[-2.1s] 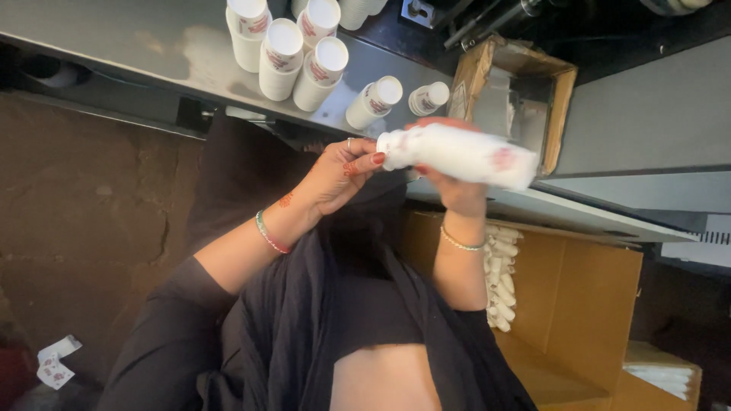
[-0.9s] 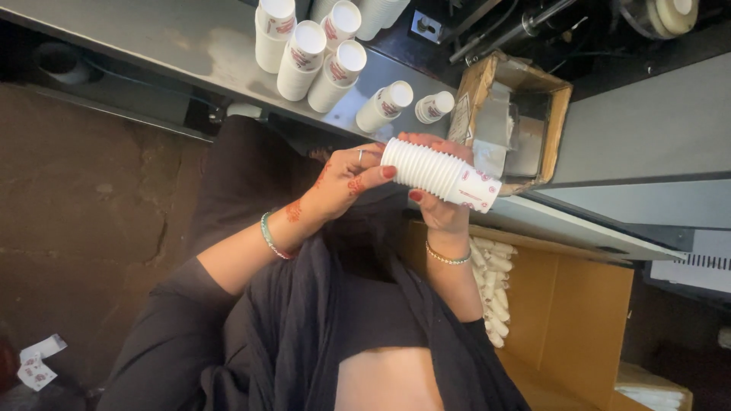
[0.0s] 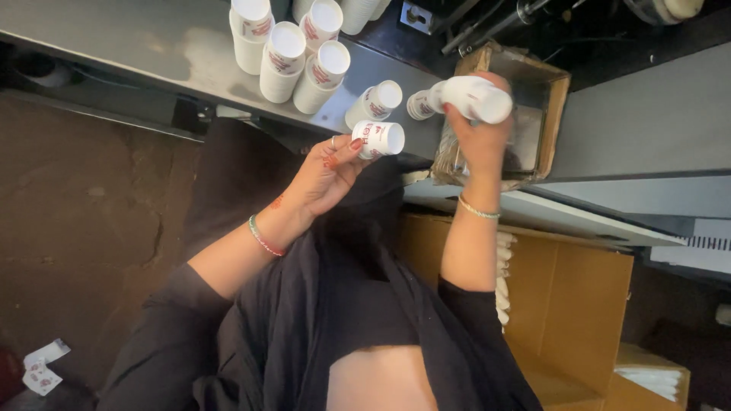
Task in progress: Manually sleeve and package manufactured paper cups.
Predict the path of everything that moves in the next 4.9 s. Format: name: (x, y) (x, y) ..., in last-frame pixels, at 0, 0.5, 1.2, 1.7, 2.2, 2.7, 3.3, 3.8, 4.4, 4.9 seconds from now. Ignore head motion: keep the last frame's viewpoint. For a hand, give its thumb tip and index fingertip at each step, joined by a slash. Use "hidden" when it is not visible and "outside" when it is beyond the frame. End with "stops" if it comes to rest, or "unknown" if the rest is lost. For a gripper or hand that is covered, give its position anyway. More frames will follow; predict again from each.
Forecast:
stack of white paper cups: (471, 98) (421, 159) (418, 122) (413, 117) (403, 100) (403, 104) outside hidden hidden hidden
medium stack of white paper cups: (372, 104) (372, 104) (369, 129) (363, 126) (330, 116) (317, 115) (284, 66) stops
stack of white paper cups: hidden hidden hidden hidden hidden hidden hidden (342, 84) (286, 101) (262, 103)
left hand: (356, 141)/(370, 140) (368, 152)/(386, 154) (385, 149)/(373, 113) (363, 147)/(358, 123) (355, 131)/(350, 138) (371, 130)/(363, 150) (377, 154)/(360, 160) (362, 147)/(351, 153) (360, 129)/(353, 147) (360, 130)/(355, 151)
right hand: (445, 105)/(473, 77) (387, 174)/(394, 142) (382, 143)/(395, 112) (375, 143)/(387, 109) (373, 134)/(386, 101) (381, 130)/(396, 88) outside (407, 102)/(427, 61) (375, 127)/(387, 79) (389, 114)/(406, 59)

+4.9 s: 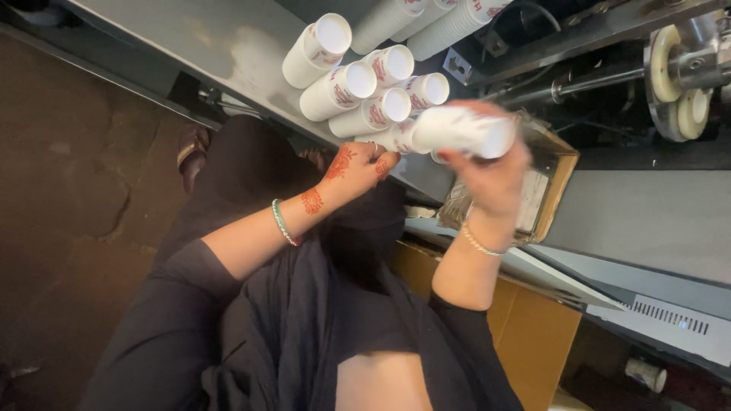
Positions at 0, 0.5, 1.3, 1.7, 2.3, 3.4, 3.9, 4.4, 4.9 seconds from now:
stack of white paper cups: (391, 138) (433, 117) stops
stack of white paper cups: (463, 132) (436, 80) stops
stack of white paper cups: hidden hidden (440, 161) (430, 142) (432, 144) (391, 138) stops
stack of white paper cups: hidden hidden hidden hidden hidden (464, 40) (439, 158) (433, 163) (401, 174)
left hand: (396, 156)/(384, 174) (391, 167)/(387, 166) (396, 174)/(390, 141) (382, 163)/(374, 163) (398, 157)/(385, 170) (361, 171)/(358, 168) (359, 162)/(360, 166) (404, 175)/(385, 187) (413, 188)/(396, 205)
right hand: (439, 152)/(469, 107) (483, 3)/outside (431, 186)/(452, 142) (420, 159)/(448, 123) (415, 161)/(442, 124) (466, 51)/(495, 27) (429, 174)/(459, 142) (423, 178)/(455, 144) (449, 180)/(485, 152)

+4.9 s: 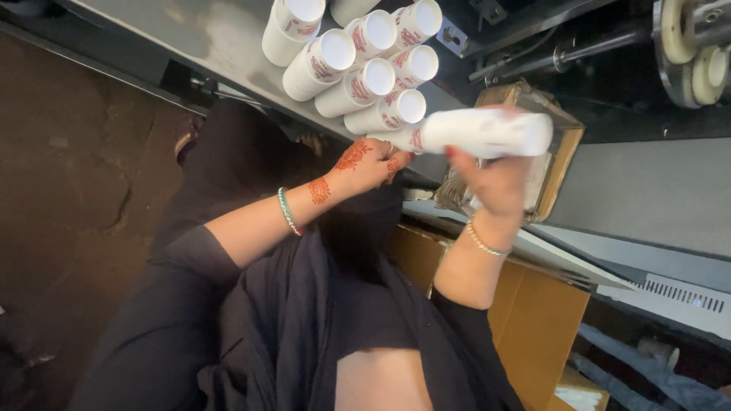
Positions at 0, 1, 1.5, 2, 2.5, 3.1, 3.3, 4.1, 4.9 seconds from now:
short stack of paper cups: hidden hidden outside outside outside (233, 113) (249, 136) outside hidden
stack of white paper cups: (397, 139) (396, 118) stops
medium stack of white paper cups: (485, 132) (440, 35) stops
left hand: (412, 156)/(395, 175) (294, 140)/(283, 141) (292, 142)/(285, 142) (295, 138)/(288, 139) (307, 139)/(303, 140) (191, 59)/(243, 69) (195, 103)/(254, 93) outside (265, 106)/(271, 110)
right hand: (450, 145)/(489, 111) (429, 129)/(443, 112) outside unknown

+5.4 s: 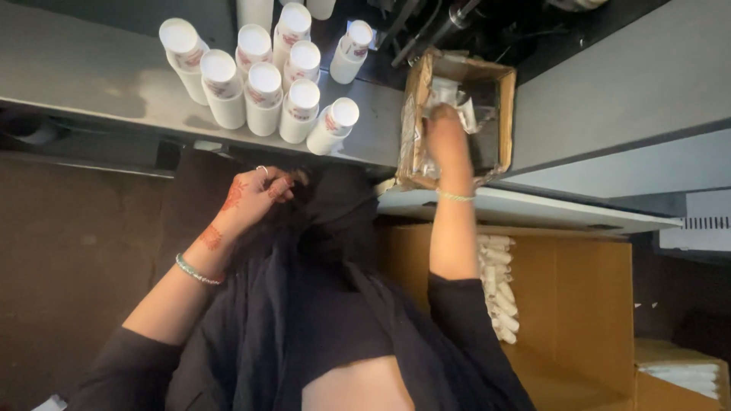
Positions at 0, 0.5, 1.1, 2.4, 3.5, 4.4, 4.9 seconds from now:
stack of white paper cups: (332, 126) (332, 126) (332, 126) (332, 126) (358, 130) (347, 230) (327, 233)
clear plastic sleeve: (455, 108) (470, 92) (411, 162) (356, 208) (365, 136) (357, 217) (325, 235)
left hand: (286, 180)/(287, 180) (316, 181)/(317, 189) (362, 138)/(385, 168) (353, 183)/(357, 163) (339, 131)/(344, 132) (370, 208)/(371, 184) (348, 180)/(348, 187)
right hand: (433, 119)/(430, 119) (467, 113)/(463, 104) (444, 169)/(432, 166) (371, 191)/(373, 197) (368, 104)/(370, 100) (401, 155)/(402, 149) (364, 190)/(358, 187)

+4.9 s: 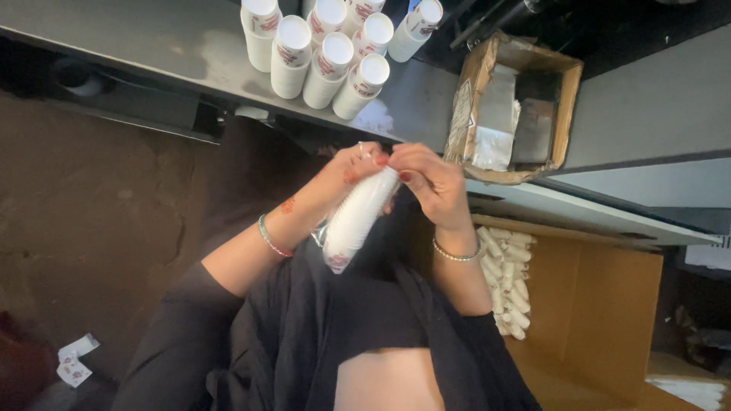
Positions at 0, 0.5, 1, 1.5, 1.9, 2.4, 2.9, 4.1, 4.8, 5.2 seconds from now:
stack of white paper cups: (359, 217) (359, 213) (359, 210) (357, 207) (358, 205) (358, 202) (358, 198) (365, 163) (560, 302) (560, 302)
clear plastic sleeve: (356, 219) (355, 216) (355, 213) (354, 209) (355, 207) (355, 205) (355, 200) (363, 166) (560, 302) (560, 302)
left hand: (385, 164)/(383, 171) (380, 145)/(384, 162) (375, 140)/(384, 156) (373, 135)/(380, 149) (373, 135)/(382, 151) (370, 131)/(380, 148) (365, 125)/(381, 140) (361, 116)/(364, 119) (378, 160)/(376, 169) (384, 150)/(382, 158)
right hand: (401, 177)/(395, 172) (393, 176)/(400, 165) (388, 180)/(397, 157) (380, 188)/(394, 152) (378, 193)/(394, 148) (373, 199)/(391, 146) (372, 203)/(387, 150) (368, 189)/(378, 136) (476, 97)/(481, 84) (499, 112)/(498, 105)

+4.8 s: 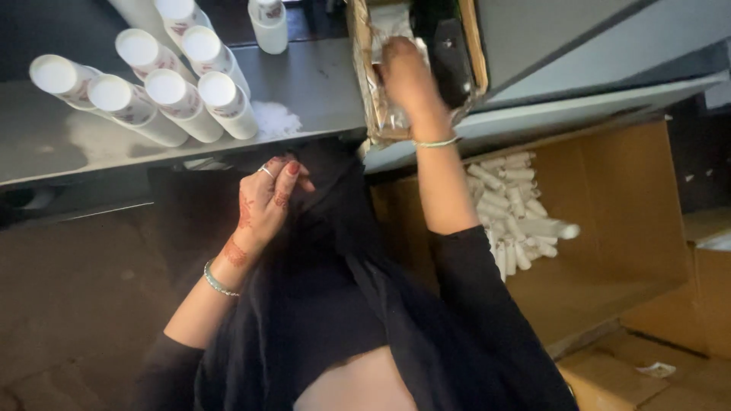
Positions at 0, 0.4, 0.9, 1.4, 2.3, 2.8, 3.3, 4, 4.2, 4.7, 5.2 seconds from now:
stack of white paper cups: (228, 105) (228, 105) (228, 105) (228, 105) (275, 118) (285, 203) (301, 215) hidden hidden hidden hidden
clear plastic sleeve: hidden (411, 49) (345, 174) (325, 187) (300, 112) (281, 204) (295, 217) hidden hidden hidden hidden
clear plastic sleeve: hidden hidden hidden hidden hidden hidden hidden hidden (413, 69) (377, 129) (301, 145)
left hand: (294, 163)/(301, 170) (300, 149)/(306, 156) (334, 150)/(331, 153) (308, 152)/(307, 145) (253, 126)/(260, 123) (235, 129)/(238, 126) (304, 193)/(294, 184) (311, 165)/(310, 167) (300, 162)/(301, 163) (325, 127)/(326, 124) (281, 122)/(289, 121)
right hand: (387, 56)/(387, 41) (403, 66)/(399, 59) (365, 167)/(359, 170) (339, 157)/(335, 155) (296, 90)/(293, 81) (258, 160)/(251, 151) (295, 226)/(307, 200) (405, 57)/(405, 53) (411, 68)/(411, 62) (399, 129)/(395, 124) (301, 117)/(306, 120)

